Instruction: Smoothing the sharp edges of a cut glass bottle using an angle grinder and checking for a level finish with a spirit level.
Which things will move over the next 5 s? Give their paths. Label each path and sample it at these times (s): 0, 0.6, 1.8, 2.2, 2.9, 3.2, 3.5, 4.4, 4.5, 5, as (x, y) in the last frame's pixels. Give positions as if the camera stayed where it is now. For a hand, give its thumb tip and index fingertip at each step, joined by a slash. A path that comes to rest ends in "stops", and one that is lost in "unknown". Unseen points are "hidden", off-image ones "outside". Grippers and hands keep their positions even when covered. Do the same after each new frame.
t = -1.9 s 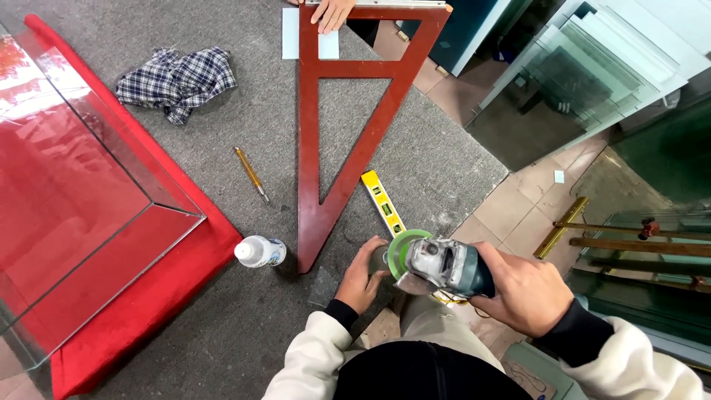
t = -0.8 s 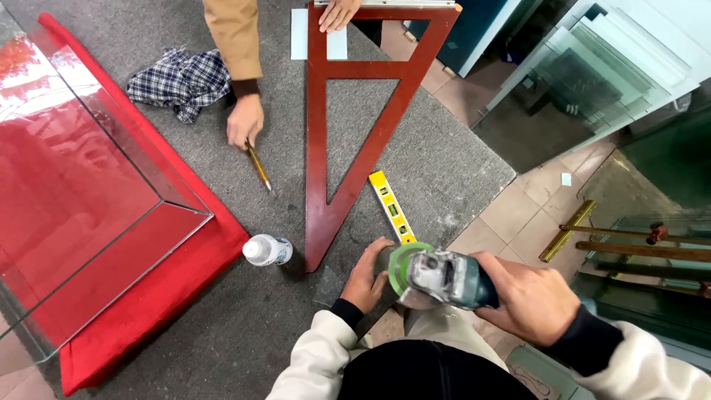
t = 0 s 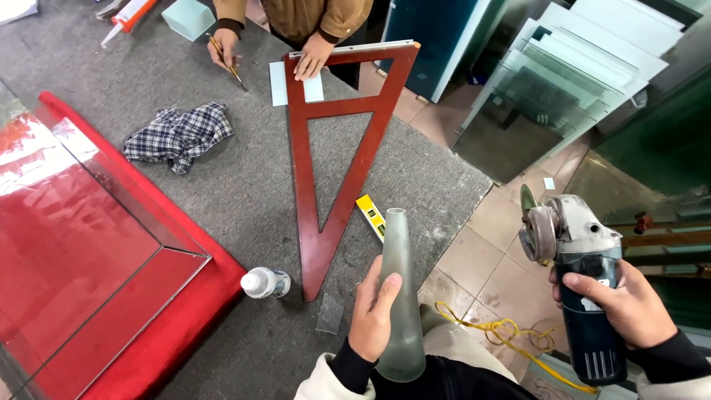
frosted tapered glass bottle: (400, 298) (384, 287) (368, 291) (366, 292) (364, 289) (368, 296) (369, 292) (373, 289) stops
angle grinder with green disc: (584, 278) (479, 282) (430, 284) (426, 286) (532, 253) (545, 256) (514, 264) (433, 285) stops
left hand: (394, 272)/(408, 257) (391, 288)/(386, 267) (389, 291)/(381, 274) (389, 290)/(380, 274) (371, 261)/(367, 257) (377, 265)/(375, 258) (390, 276)/(381, 268) (393, 292)/(387, 274) stops
right hand: (564, 276)/(557, 271) (490, 319)/(503, 272) (458, 312)/(454, 268) (457, 314)/(449, 269) (527, 289)/(542, 242) (532, 286)/(549, 247) (515, 307)/(529, 254) (461, 313)/(456, 268) stops

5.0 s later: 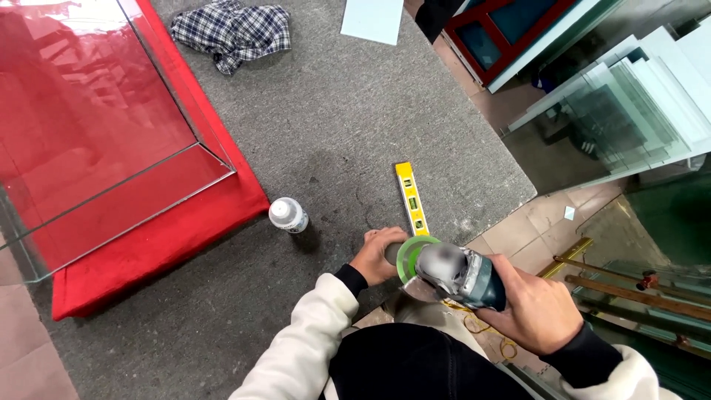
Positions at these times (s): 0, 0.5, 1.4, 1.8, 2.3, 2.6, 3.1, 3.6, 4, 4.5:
angle grinder with green disc: (461, 276) (548, 268) (511, 277) (469, 275) (463, 271) (462, 271) (492, 258) (565, 261) (557, 267) (473, 280)
left hand: (414, 267)/(413, 249) (408, 238)/(400, 233) (411, 260)/(409, 245) (414, 258)/(402, 248) (417, 259)/(420, 244) (416, 257)/(423, 244) (413, 259)/(404, 247) (418, 220)/(416, 215) (426, 237)/(423, 227) (412, 251)/(402, 243)
right hand: (479, 310)/(488, 264) (538, 309)/(572, 270) (509, 318)/(535, 266) (487, 313)/(500, 267) (482, 307)/(495, 265) (481, 307)/(495, 266) (493, 295)/(518, 251) (546, 291)/(583, 276) (539, 301)/(574, 271) (489, 318)/(502, 270)

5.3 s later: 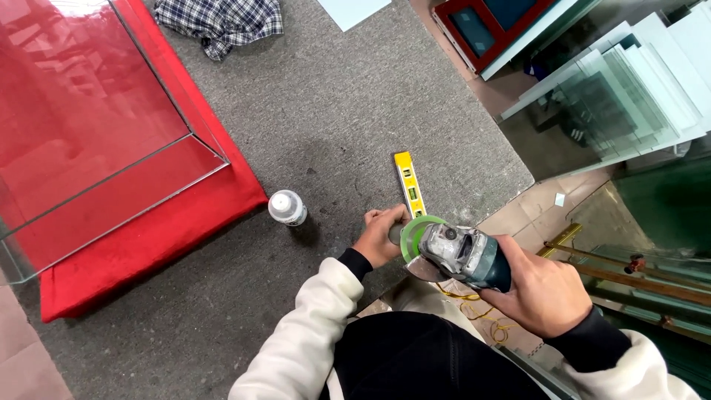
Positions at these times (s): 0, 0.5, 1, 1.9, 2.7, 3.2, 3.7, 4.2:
angle grinder with green disc: (464, 256) (463, 251) (463, 246) (541, 237) (547, 244) (543, 242) (539, 240) (479, 265)
left hand: (412, 243)/(403, 231) (413, 241)/(403, 230) (413, 243)/(407, 230) (413, 216)/(408, 201) (428, 226)/(409, 206) unknown
right hand: (485, 294)/(496, 246) (485, 289)/(499, 247) (484, 284)/(498, 239) (537, 276)/(577, 238) (536, 272)/(581, 237) unknown

